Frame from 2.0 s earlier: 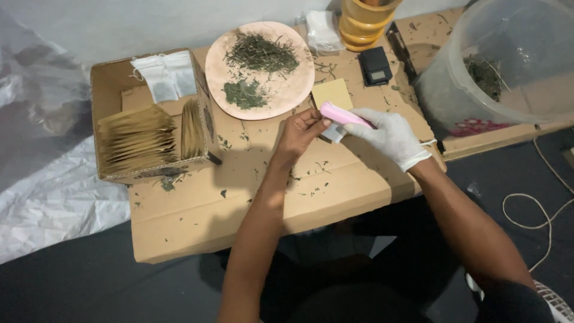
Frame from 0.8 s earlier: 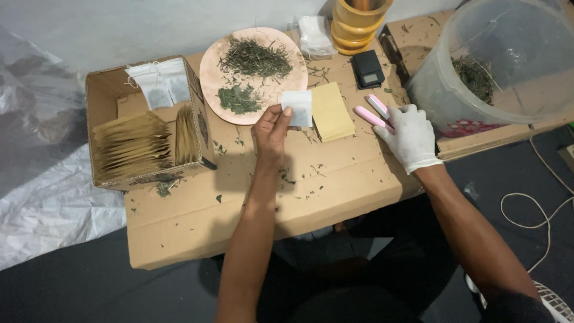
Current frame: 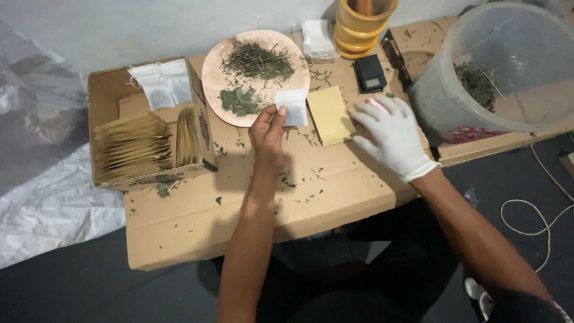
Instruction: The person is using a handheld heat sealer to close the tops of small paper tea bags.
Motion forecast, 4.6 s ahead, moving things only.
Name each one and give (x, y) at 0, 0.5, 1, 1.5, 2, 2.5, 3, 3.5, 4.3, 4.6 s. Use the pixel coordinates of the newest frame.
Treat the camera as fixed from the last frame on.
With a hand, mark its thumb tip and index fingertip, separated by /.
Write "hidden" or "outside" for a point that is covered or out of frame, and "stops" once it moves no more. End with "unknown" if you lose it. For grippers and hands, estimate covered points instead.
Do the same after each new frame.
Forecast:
white paper tea bag: (291, 108) (290, 108) (291, 108) (313, 125) (320, 130) (318, 136) (315, 132) (316, 130) (347, 103) (323, 82)
tan kraft paper pouch: (330, 115) (330, 115) (330, 115) (336, 116) (318, 143) (312, 150) (310, 147) (312, 146) (305, 120) (297, 117)
left hand: (284, 110)/(286, 107) (283, 109)/(286, 107) (283, 110)/(286, 108) (303, 124)/(305, 122) (312, 129)/(312, 128) (314, 133)/(313, 127) (312, 130)/(311, 125) (310, 129)/(309, 123) (288, 119)/(285, 114) (264, 120)/(271, 102)
right hand: (353, 141)/(353, 115) (340, 145)/(332, 120) (345, 130)/(341, 124) (351, 111)/(349, 106) (334, 108)/(331, 83) (314, 126)/(303, 95) (321, 123)/(309, 84) (319, 121)/(321, 117) (356, 92)/(349, 88) (329, 108)/(321, 83)

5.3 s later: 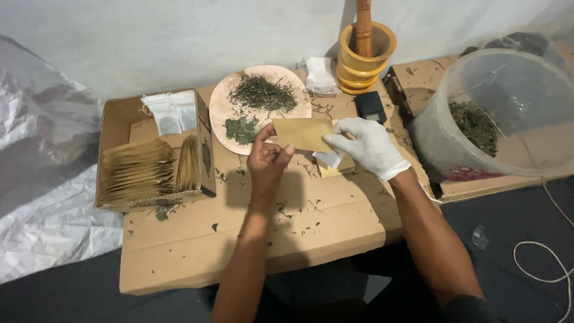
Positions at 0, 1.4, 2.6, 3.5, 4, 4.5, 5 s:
white paper tea bag: (329, 157) (324, 180) (326, 188) hidden hidden hidden (330, 153)
tan kraft paper pouch: (303, 135) (304, 151) (313, 165) (313, 171) (310, 175) (306, 180) (296, 175)
left hand: (292, 147)/(268, 123) (298, 156)/(295, 155) (322, 190)/(325, 137) (321, 198)/(326, 148) (326, 209)/(325, 153) (320, 196)/(314, 157) (323, 190)/(290, 153)
right hand: (327, 141)/(338, 149) (304, 171)/(320, 171) (322, 170)/(323, 175) (320, 182)/(314, 176) (321, 183)/(308, 171) (320, 183)/(299, 164) (339, 151)/(333, 137)

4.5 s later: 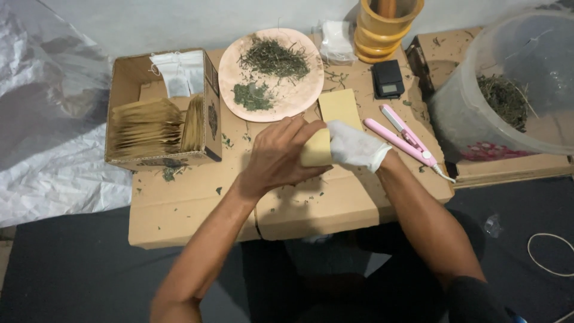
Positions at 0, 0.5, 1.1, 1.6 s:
white paper tea bag: hidden (343, 120) (329, 127) (316, 125)
left hand: (329, 165)/(325, 123) (333, 159)/(302, 119) (335, 165)/(307, 122) (333, 156)/(299, 115)
right hand: (330, 152)/(310, 132) (352, 118)/(347, 104) (329, 125)/(326, 110) (323, 124)/(316, 120)

